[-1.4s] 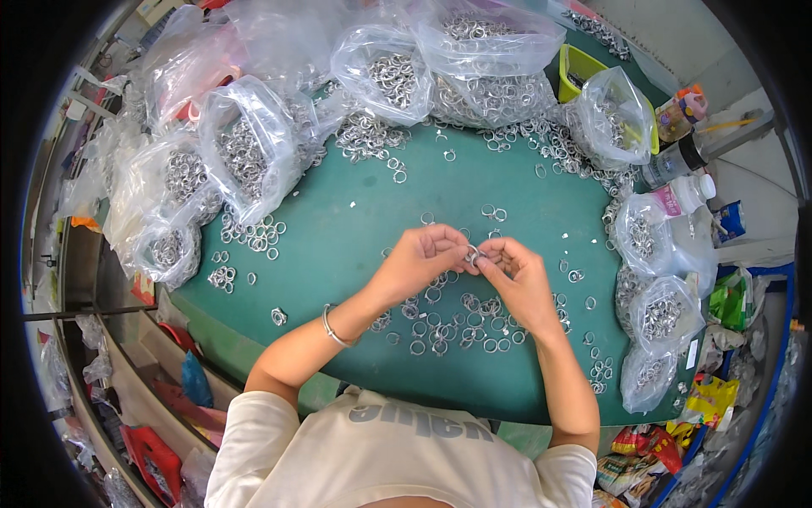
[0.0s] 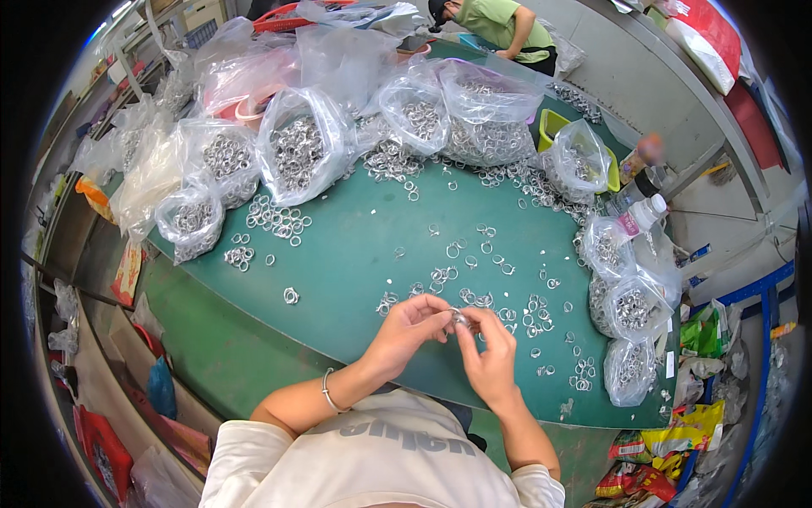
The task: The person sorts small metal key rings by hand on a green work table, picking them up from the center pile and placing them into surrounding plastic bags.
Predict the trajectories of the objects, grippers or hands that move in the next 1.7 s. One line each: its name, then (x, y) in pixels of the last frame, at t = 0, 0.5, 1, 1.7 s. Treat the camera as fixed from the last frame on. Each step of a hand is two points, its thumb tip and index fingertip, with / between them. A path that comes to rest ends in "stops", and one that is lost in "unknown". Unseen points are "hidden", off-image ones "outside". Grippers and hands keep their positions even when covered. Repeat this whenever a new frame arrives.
small silver metal key rings: (459, 317) (453, 336) (439, 350) (410, 322)
left hand: (445, 315)/(451, 308) (438, 339)/(447, 326) (427, 352)/(436, 347) (395, 315)/(405, 328)
right hand: (454, 328)/(459, 315) (460, 332)/(450, 340) (443, 348)/(443, 349) (417, 324)/(410, 318)

